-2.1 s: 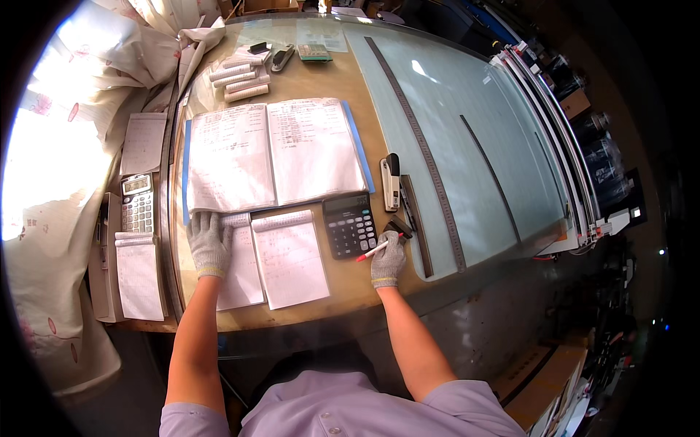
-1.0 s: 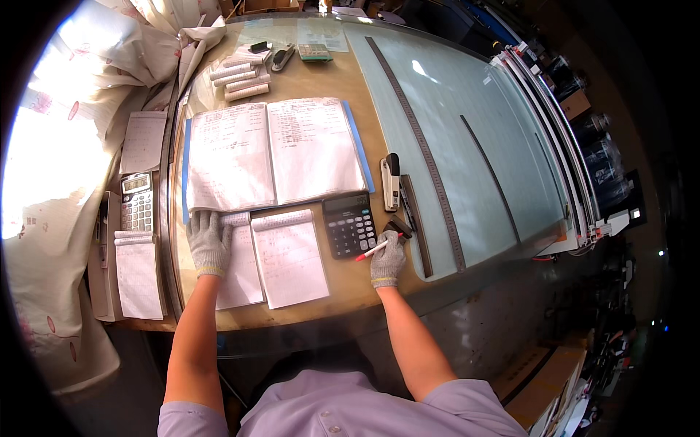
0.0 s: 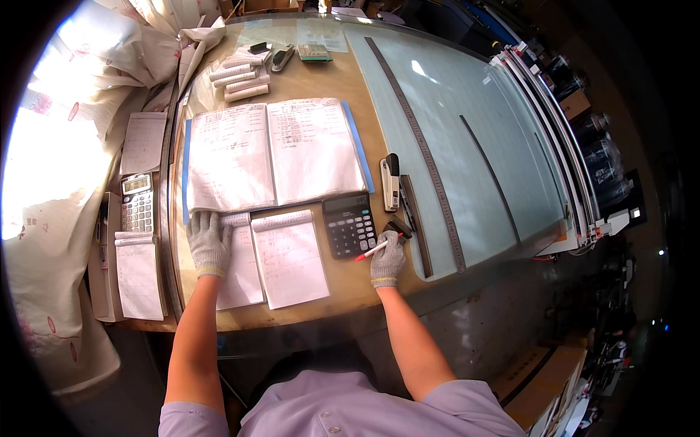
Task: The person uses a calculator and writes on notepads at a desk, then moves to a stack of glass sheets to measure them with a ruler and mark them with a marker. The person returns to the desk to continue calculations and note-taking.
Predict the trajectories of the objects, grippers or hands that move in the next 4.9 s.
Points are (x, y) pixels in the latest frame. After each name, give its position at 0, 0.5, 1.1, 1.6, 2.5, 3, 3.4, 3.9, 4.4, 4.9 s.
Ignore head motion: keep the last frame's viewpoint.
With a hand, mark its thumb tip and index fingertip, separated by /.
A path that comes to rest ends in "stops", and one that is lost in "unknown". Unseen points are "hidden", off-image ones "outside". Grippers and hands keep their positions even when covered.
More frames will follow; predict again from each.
left hand: (227, 226)/(213, 211) (227, 226)/(213, 211) (227, 226)/(213, 211) (227, 225)/(213, 211) (227, 225)/(213, 211) (227, 219)/(210, 211) (247, 182)/(241, 173) (323, 189)/(323, 176) (308, 184)/(303, 179) (274, 179)/(255, 165)

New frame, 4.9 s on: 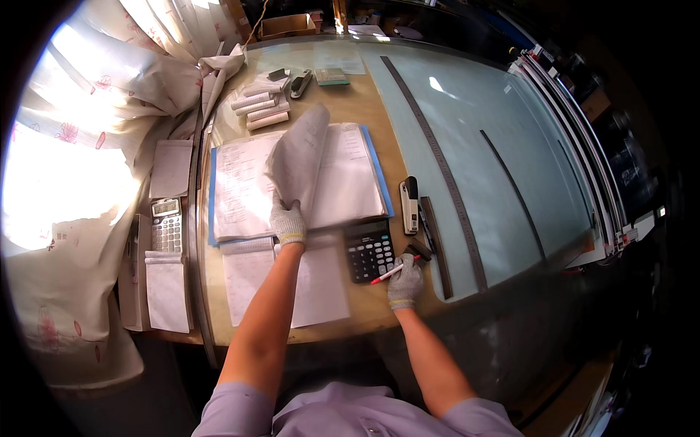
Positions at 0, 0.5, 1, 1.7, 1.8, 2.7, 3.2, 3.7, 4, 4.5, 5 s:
left hand: (298, 204)/(279, 190) (265, 208)/(224, 196) (250, 222)/(227, 201) (229, 225)/(214, 214) (244, 219)/(237, 210) (331, 214)/(315, 185) (376, 222)/(358, 215) (368, 204)/(351, 189) (351, 210)/(333, 187) (363, 213)/(348, 190) (365, 216)/(361, 213)

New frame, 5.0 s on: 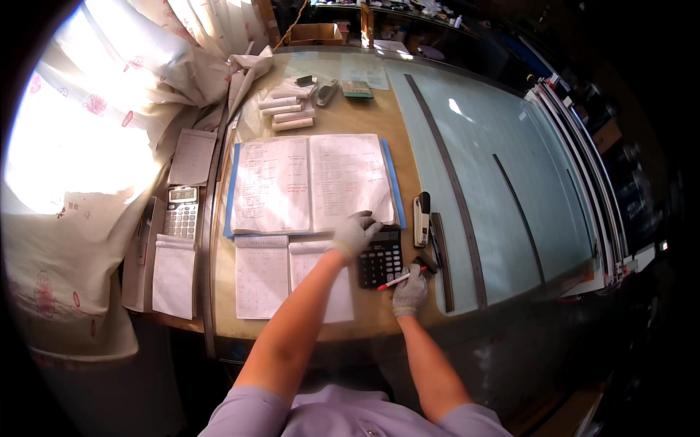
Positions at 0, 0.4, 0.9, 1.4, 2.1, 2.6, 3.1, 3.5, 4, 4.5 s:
left hand: (379, 225)/(375, 222) (253, 257)/(242, 239) (248, 327)/(230, 301) (245, 328)/(227, 303) stops

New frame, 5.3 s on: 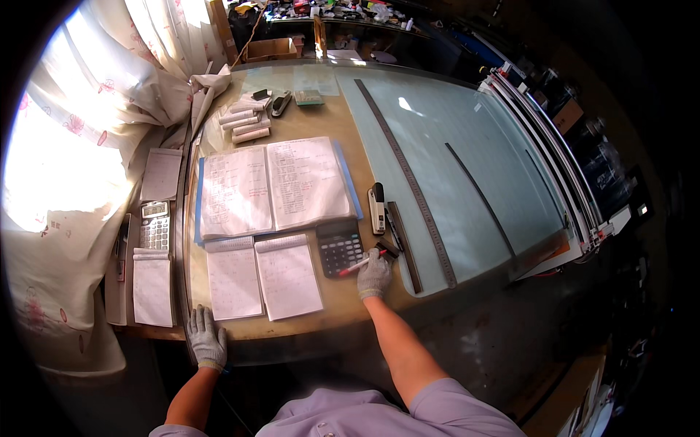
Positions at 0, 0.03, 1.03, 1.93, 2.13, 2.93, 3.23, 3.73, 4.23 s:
red and white marker pen: (362, 263) (362, 263) (361, 262) (361, 263) (361, 262) (362, 262) (362, 262) (356, 265) (378, 302)

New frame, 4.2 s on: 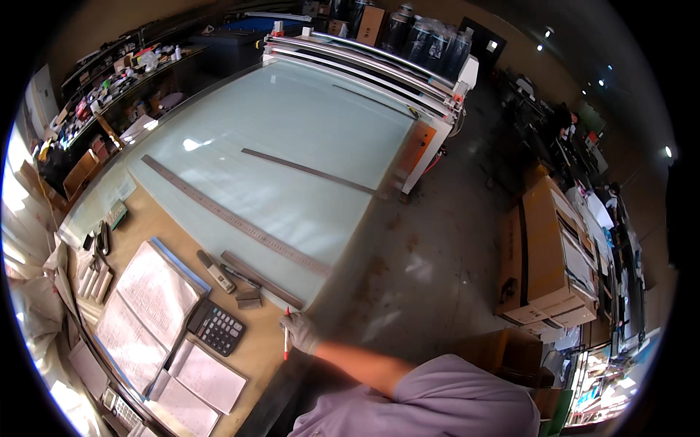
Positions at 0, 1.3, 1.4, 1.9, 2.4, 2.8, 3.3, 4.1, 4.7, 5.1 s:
red and white marker pen: (287, 334) (358, 248) (360, 246) (336, 296) (308, 328) (307, 326) (307, 327) (333, 299) (341, 274) (289, 316)
left hand: outside (304, 367)/(288, 344) (306, 365)/(290, 343) (306, 357)/(293, 338) outside/(251, 425) outside/(251, 429) outside/(247, 430) (302, 386)/(297, 362) (306, 382)/(300, 357) (281, 418)/(275, 395)
right hand: (282, 327)/(281, 324) (352, 241)/(357, 239) (354, 239)/(359, 237) (329, 289)/(337, 287) (301, 323)/(311, 320) (300, 319)/(310, 317) (301, 319)/(309, 319) (322, 294)/(329, 291) (333, 267)/(340, 266) (282, 312)/(280, 302)

